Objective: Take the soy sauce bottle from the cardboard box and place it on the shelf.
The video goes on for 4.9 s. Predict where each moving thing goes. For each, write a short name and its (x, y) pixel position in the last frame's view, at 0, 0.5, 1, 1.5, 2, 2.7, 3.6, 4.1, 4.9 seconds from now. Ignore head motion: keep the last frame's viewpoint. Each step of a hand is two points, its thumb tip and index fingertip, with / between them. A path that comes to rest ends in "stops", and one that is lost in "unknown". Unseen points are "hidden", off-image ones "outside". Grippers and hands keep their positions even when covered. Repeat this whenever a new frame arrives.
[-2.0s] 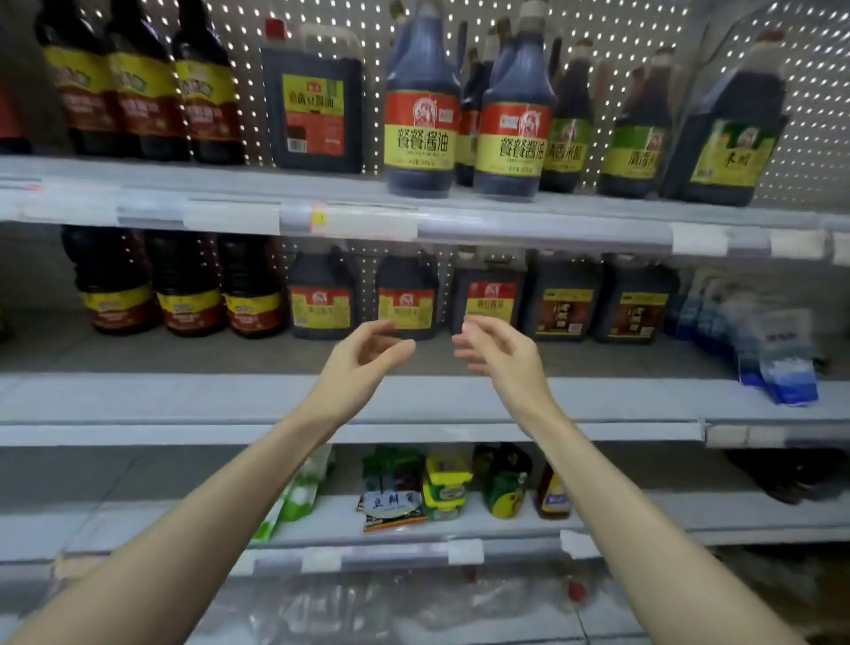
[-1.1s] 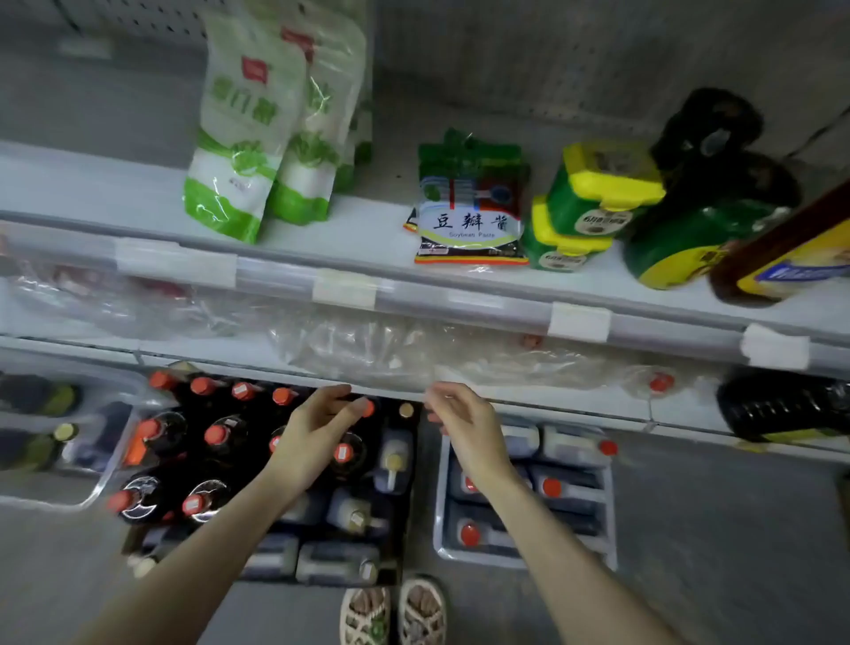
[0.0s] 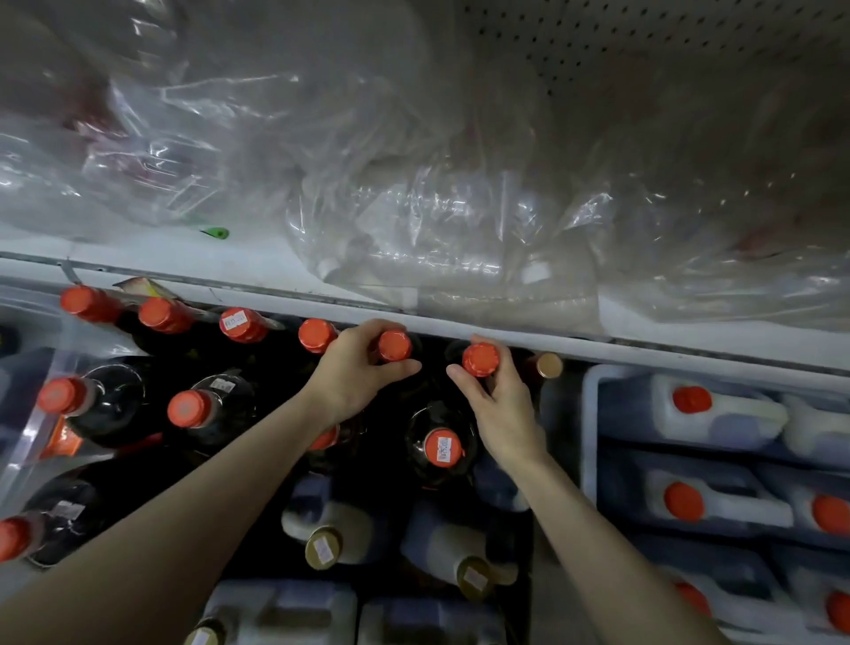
red-capped soy sauce bottle: (475, 370) (497, 363) hidden hidden hidden hidden hidden hidden hidden
left hand: (418, 365)/(408, 330) (413, 324)/(399, 297) unknown
right hand: (449, 369)/(464, 344) (489, 328)/(515, 327) unknown

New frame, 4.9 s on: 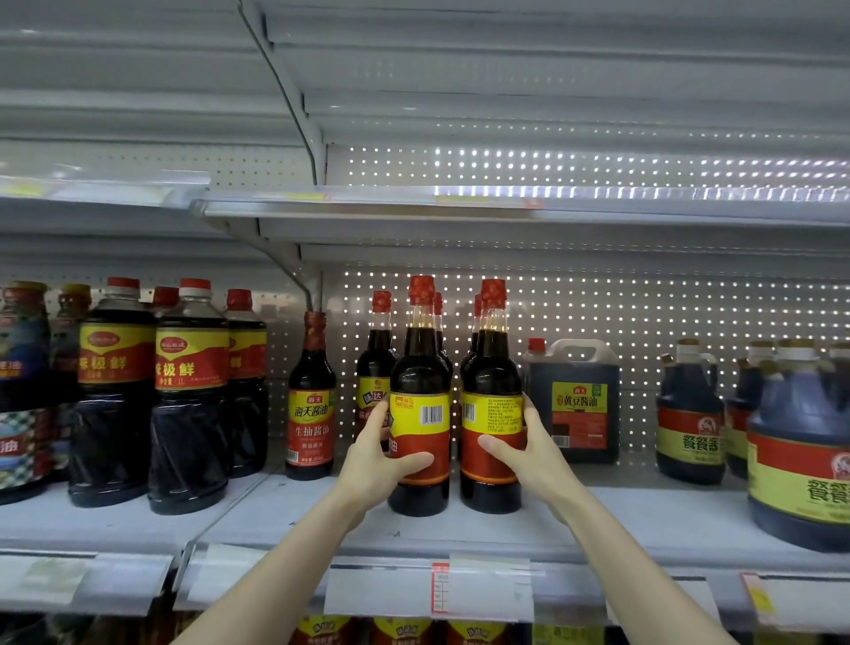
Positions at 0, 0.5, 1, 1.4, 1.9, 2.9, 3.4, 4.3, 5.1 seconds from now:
red-capped soy sauce bottle: (420, 415) (431, 409) stops
left hand: (429, 456)/(396, 396) (443, 446)/(408, 392) (446, 440)/(418, 403) (445, 439)/(413, 398) (445, 438)/(418, 414) stops
right hand: (478, 435)/(509, 388) (480, 427)/(506, 387) (482, 421)/(511, 384) (475, 432)/(508, 394) (482, 430)/(510, 400) (476, 443)/(523, 400) (471, 443)/(520, 402) (467, 450)/(523, 403) (474, 451)/(517, 406)

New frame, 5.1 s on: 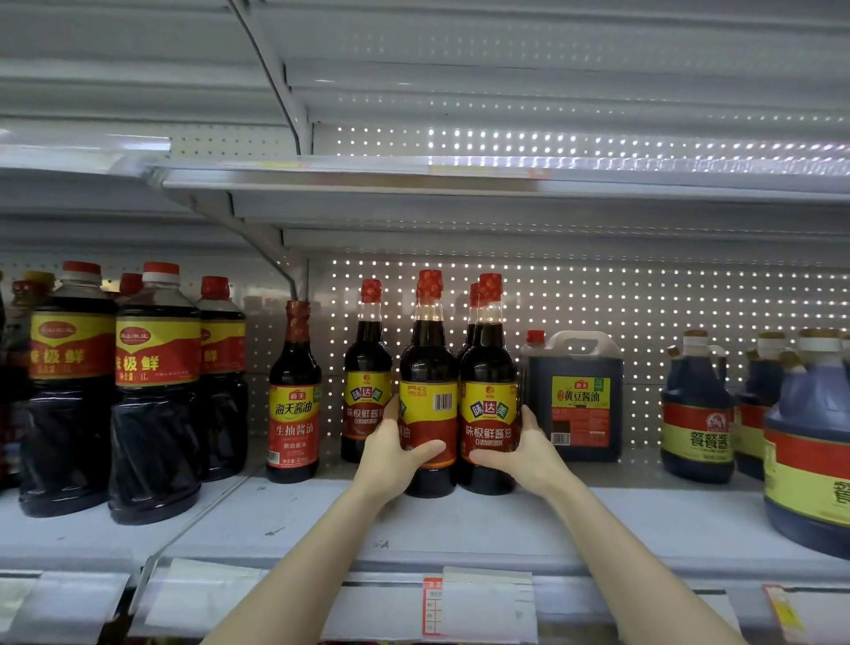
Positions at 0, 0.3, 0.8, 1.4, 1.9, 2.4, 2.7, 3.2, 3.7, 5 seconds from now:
left hand: (440, 437)/(408, 405) (442, 440)/(410, 394) (445, 448)/(409, 416) (439, 461)/(409, 419) (438, 465)/(408, 420) (440, 461)/(399, 421) (436, 459)/(401, 421) (435, 459)/(404, 426) stops
right hand: (469, 450)/(515, 402) (473, 452)/(499, 412) (476, 452)/(501, 412) (478, 451)/(501, 412) (477, 452)/(500, 412) (474, 454)/(504, 414) (477, 456)/(504, 419) (478, 455)/(512, 424) (480, 453)/(507, 424) (480, 458)/(505, 426)

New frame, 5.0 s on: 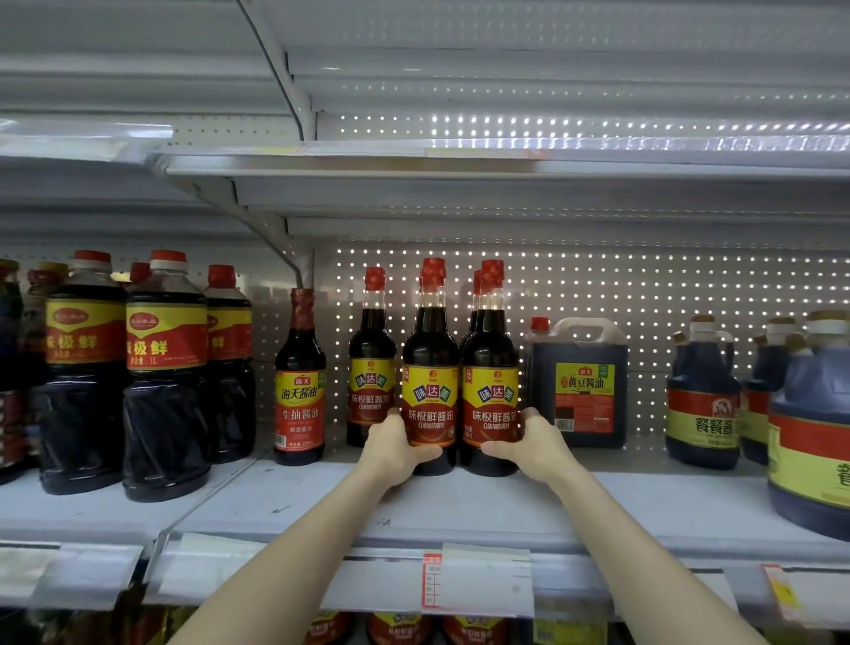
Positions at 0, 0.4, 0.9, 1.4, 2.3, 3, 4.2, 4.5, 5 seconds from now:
left hand: (440, 444)/(410, 415) (441, 418)/(408, 388) (517, 593)/(483, 532) outside outside outside outside outside (358, 504)/(375, 562)
right hand: (482, 443)/(508, 412) (497, 410)/(519, 388) (575, 538)/(565, 513) outside outside outside outside outside unknown

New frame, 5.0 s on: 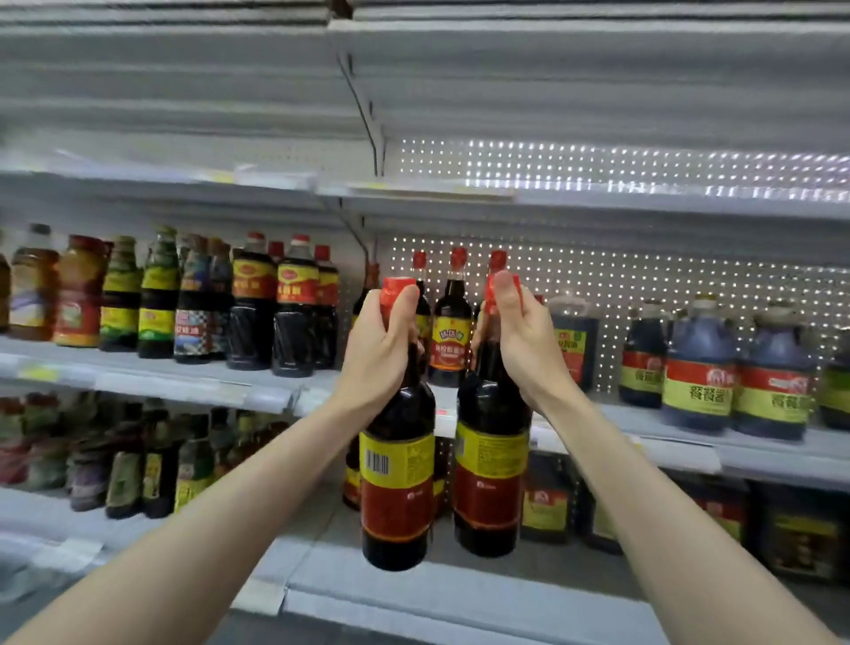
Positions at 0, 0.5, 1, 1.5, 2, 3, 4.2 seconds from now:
soy sauce bottle with stickered red cap: (397, 446) (325, 308) (346, 302) (367, 317) (374, 323) (377, 320) (393, 321)
red-capped soy sauce bottle: (493, 436) (396, 307) (388, 300) (408, 317) (419, 328) (418, 324) (435, 325)
left hand: (413, 280)/(414, 309) (340, 173)/(351, 202) (355, 203)/(357, 222) (377, 216)/(381, 236) (383, 236)/(384, 253) (376, 338)/(366, 305) (391, 344)/(385, 323)
right hand: (492, 262)/(474, 304) (403, 163)/(403, 211) (393, 192)/(397, 226) (418, 216)/(418, 250) (421, 232)/(440, 234) (408, 331)/(423, 316) (426, 332)/(442, 314)

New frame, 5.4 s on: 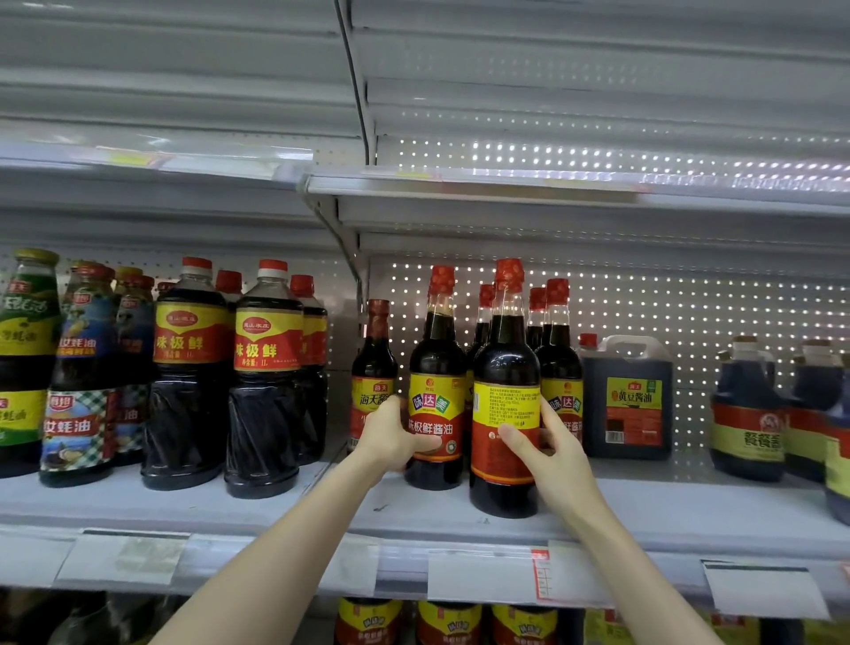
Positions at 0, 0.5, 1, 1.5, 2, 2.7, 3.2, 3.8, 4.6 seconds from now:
soy sauce bottle with stickered red cap: (437, 394) (441, 390) (444, 387) (444, 387) (441, 386) (442, 386) (433, 374) stops
red-capped soy sauce bottle: (506, 407) (506, 406) (506, 406) (506, 407) (506, 406) (506, 406) (490, 409) (468, 406) (450, 405)
left hand: (442, 439)/(417, 405) (447, 433)/(418, 401) (446, 431)/(419, 397) (445, 429)/(419, 401) (442, 429)/(419, 403) (443, 430)/(420, 406) (453, 397)/(455, 395) (446, 426)/(447, 401) (438, 429)/(424, 418)
right hand: (502, 422)/(519, 385) (501, 422)/(517, 385) (502, 423)/(519, 383) (502, 423)/(518, 385) (501, 422)/(519, 384) (500, 423)/(521, 390) (499, 426)/(495, 407) (494, 418)/(483, 400) (468, 411)/(463, 388)

